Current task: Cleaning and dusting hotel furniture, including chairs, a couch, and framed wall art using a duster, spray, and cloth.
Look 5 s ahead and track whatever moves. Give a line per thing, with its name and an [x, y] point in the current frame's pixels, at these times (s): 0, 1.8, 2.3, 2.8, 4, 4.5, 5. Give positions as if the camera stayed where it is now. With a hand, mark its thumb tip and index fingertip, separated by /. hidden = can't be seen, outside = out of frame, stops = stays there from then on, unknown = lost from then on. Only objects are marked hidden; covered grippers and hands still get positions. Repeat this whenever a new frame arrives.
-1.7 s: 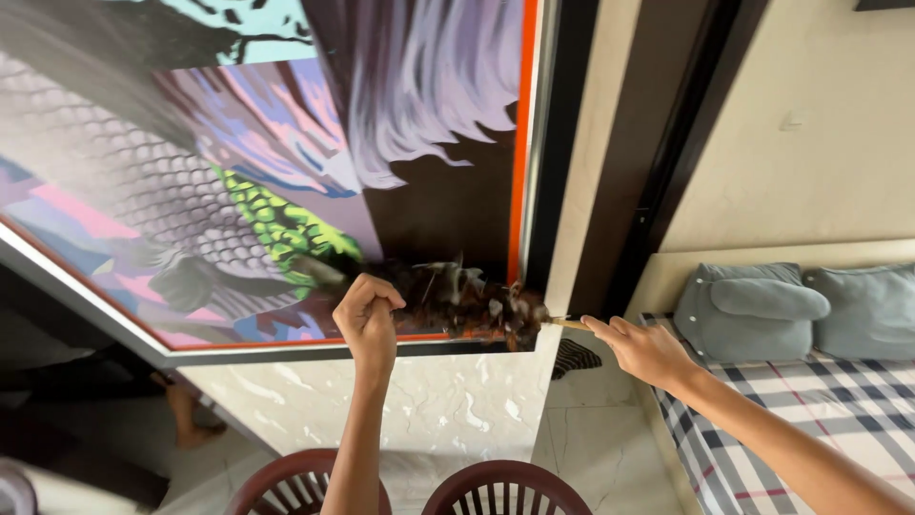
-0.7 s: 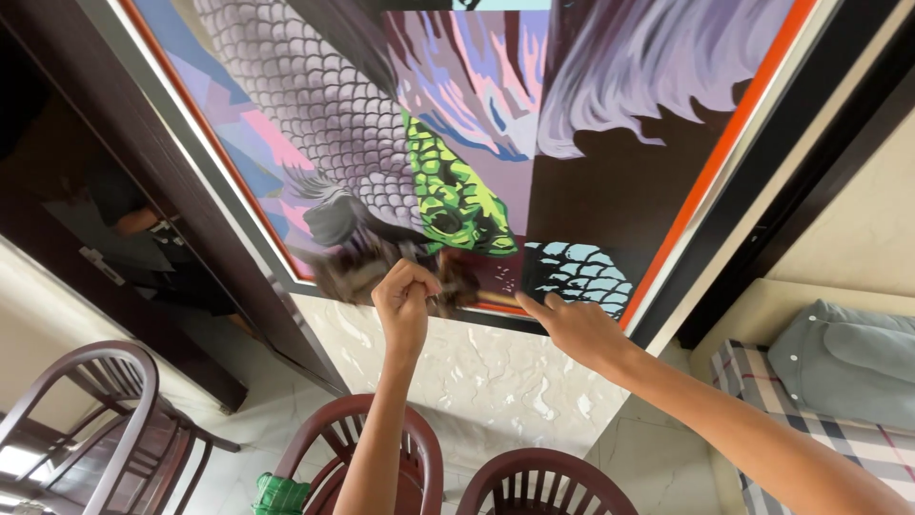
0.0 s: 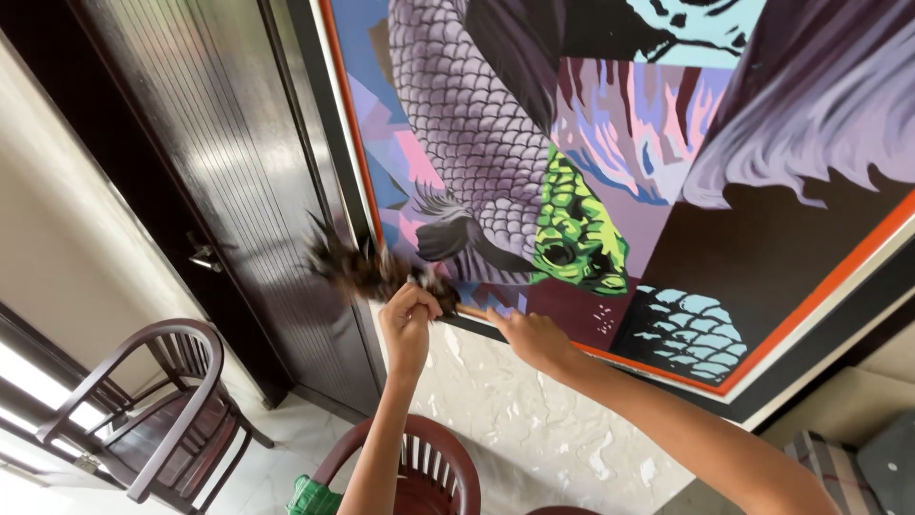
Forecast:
brown feather duster: [393, 279] outside hidden hidden hidden [694, 390] [746, 325]
left hand: [421, 308]/[435, 311] [463, 192]/[483, 197] [533, 177]/[552, 182] [769, 203]/[800, 218] [664, 333]/[686, 340] [564, 318]/[576, 319] [555, 306]/[568, 305]
right hand: [513, 328]/[491, 308] outside unknown

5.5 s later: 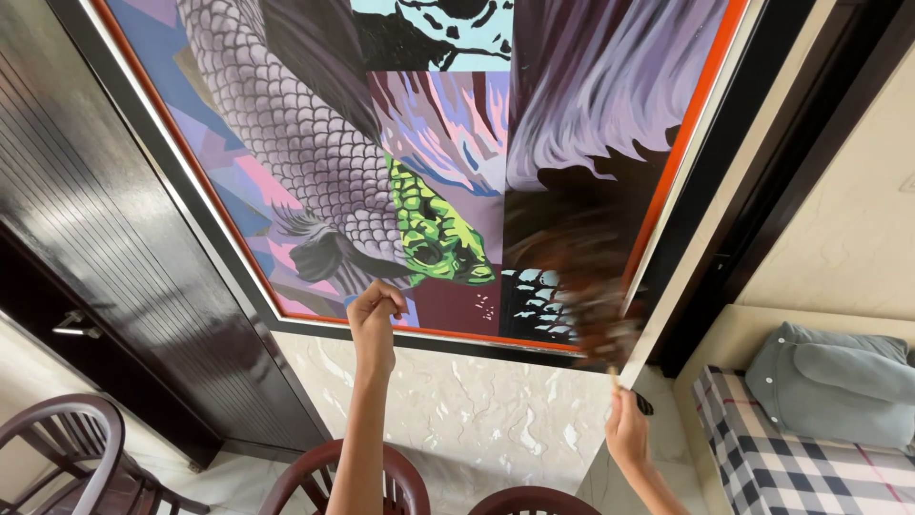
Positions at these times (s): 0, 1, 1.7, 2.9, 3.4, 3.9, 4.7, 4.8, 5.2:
brown feather duster: [586, 272] [448, 333] [430, 242] [463, 185] [478, 154] [297, 268] outside outside [378, 30]
left hand: [389, 306]/[399, 303] [365, 279]/[373, 277] [366, 286]/[374, 285] [350, 292]/[359, 290] [322, 295]/[331, 293] [307, 306]/[317, 306] [304, 300]/[314, 301] [308, 300]/[318, 301] [359, 287]/[369, 289]
right hand: [608, 400]/[607, 394] [566, 383]/[564, 378] [574, 339]/[565, 330] [560, 334]/[553, 320] [539, 320]/[531, 311] [436, 307]/[440, 301] outside/[349, 7] outside [522, 190]/[516, 183]

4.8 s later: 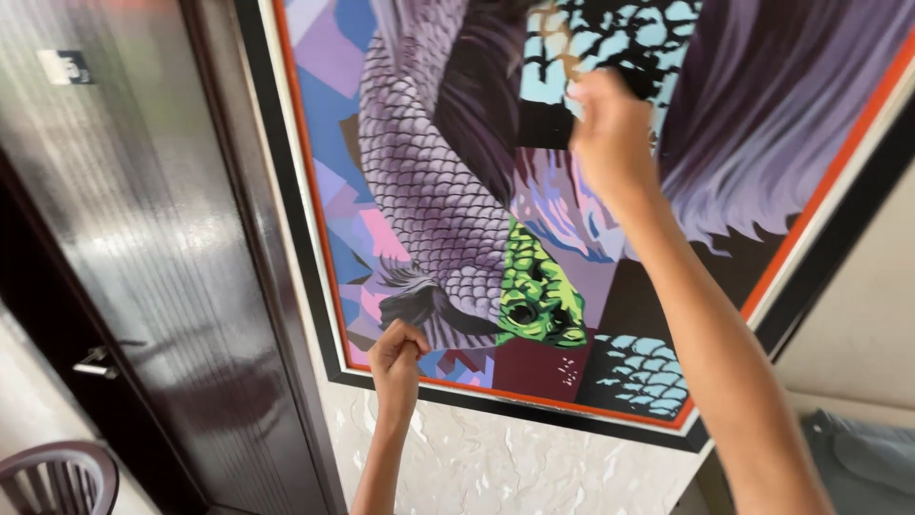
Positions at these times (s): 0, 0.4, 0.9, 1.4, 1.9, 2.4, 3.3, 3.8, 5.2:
brown feather duster: [550, 21] [516, 116] [527, 238] [457, 285] [383, 416] outside outside outside outside
left hand: [410, 349]/[423, 350] [460, 339]/[473, 341] [482, 351]/[497, 354] [476, 480]/[489, 468] outside outside outside outside outside
right hand: [582, 91]/[579, 95] [635, 257]/[629, 250] [659, 371]/[650, 359] [561, 388]/[559, 389] [484, 478]/[481, 480] outside outside outside outside

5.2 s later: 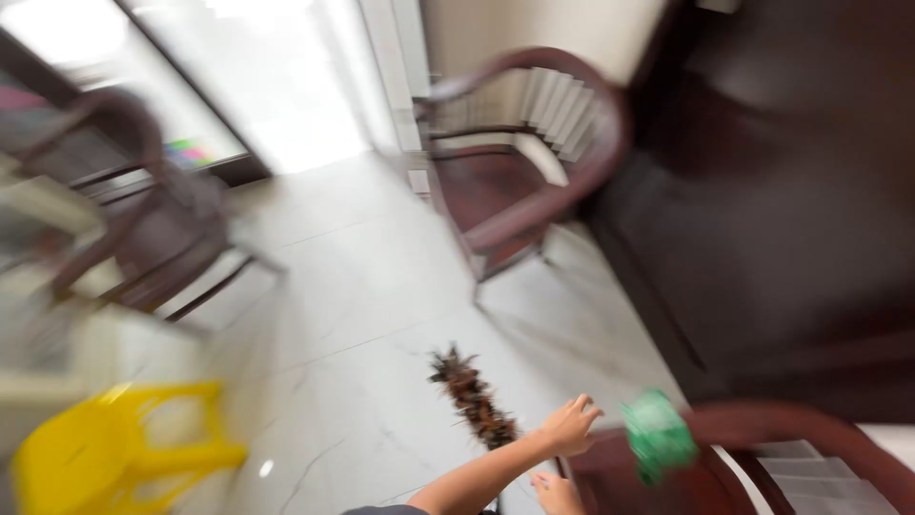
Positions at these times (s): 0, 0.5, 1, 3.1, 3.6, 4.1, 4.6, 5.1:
brown feather duster: [476, 403] [345, 333] [232, 259] [151, 71] [162, 78] [164, 80] [184, 85] [150, 90]
dark wooden armchair: [150, 222] [150, 222] [150, 222] [123, 174] [109, 176] [116, 186] [110, 194] outside
left hand: [582, 435]/[596, 409] [330, 388]/[328, 383] [273, 324]/[273, 323] unknown
right hand: [532, 475]/[530, 475] [422, 352]/[424, 360] [314, 272]/[318, 278] [184, 128]/[210, 138] [186, 141]/[214, 151] [193, 142]/[219, 151] [214, 152]/[241, 160] [177, 146]/[195, 149]

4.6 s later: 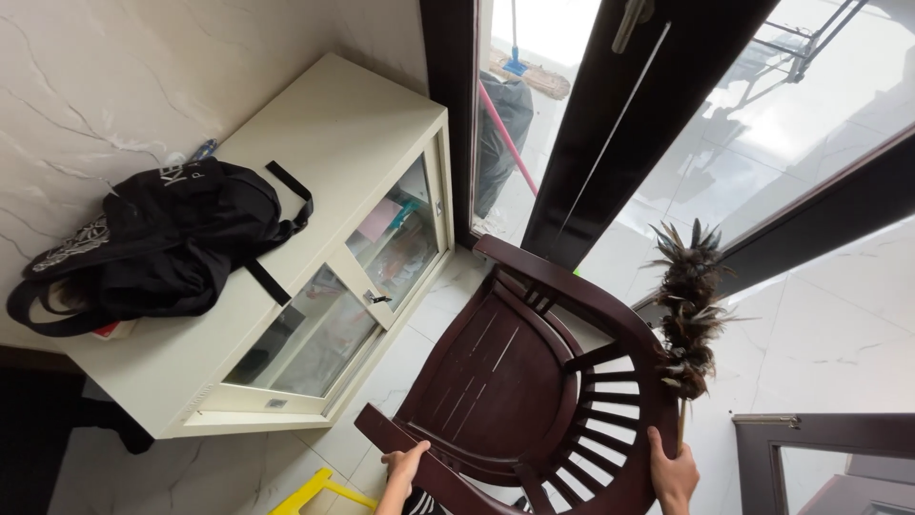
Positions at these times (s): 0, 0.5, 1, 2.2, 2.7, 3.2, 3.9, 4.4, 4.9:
brown feather duster: [689, 315] [668, 326] [410, 147] [337, 135] [358, 87] [361, 85] [381, 139] [322, 89] outside
dark wooden armchair: [522, 386] [486, 351] [486, 351] [486, 351] [486, 351] [486, 351] hidden hidden hidden
left hand: [429, 442]/[380, 460] [335, 329]/[339, 322] [309, 276]/[316, 251] [312, 282]/[318, 256] [321, 299]/[333, 278] unknown
right hand: [651, 427]/[663, 445] [640, 428]/[650, 439] [412, 259]/[410, 256] [401, 208]/[403, 199] [413, 159]/[415, 154] [412, 144]/[413, 133] [428, 199]/[425, 189] [412, 102]/[411, 104] outside

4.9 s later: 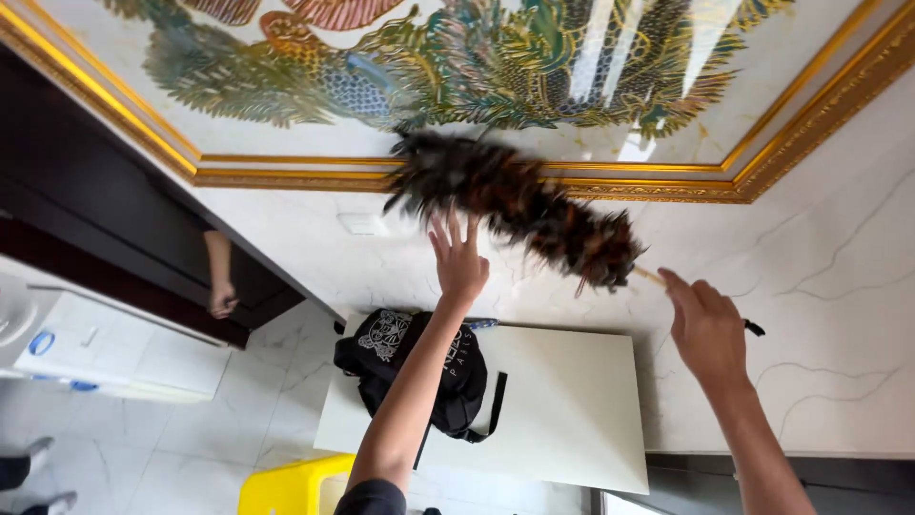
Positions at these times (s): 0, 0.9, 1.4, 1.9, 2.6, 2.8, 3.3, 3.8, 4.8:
brown feather duster: [522, 207] [440, 211] [328, 190] [223, 132] [200, 157] [151, 113] [83, 27] [124, 79] hidden
left hand: [479, 257]/[471, 217] [478, 270]/[479, 216] [391, 292]/[402, 286] [300, 291]/[305, 290] [269, 280]/[277, 273] [248, 263]/[257, 258] [183, 225]/[193, 219] [72, 175]/[89, 168] outside
right hand: [664, 297]/[656, 276] [602, 233]/[588, 219] [474, 206]/[466, 187] [391, 185]/[384, 163] [367, 165]/[325, 139] [355, 149]/[307, 117] [335, 57]/[296, 28] outside unknown

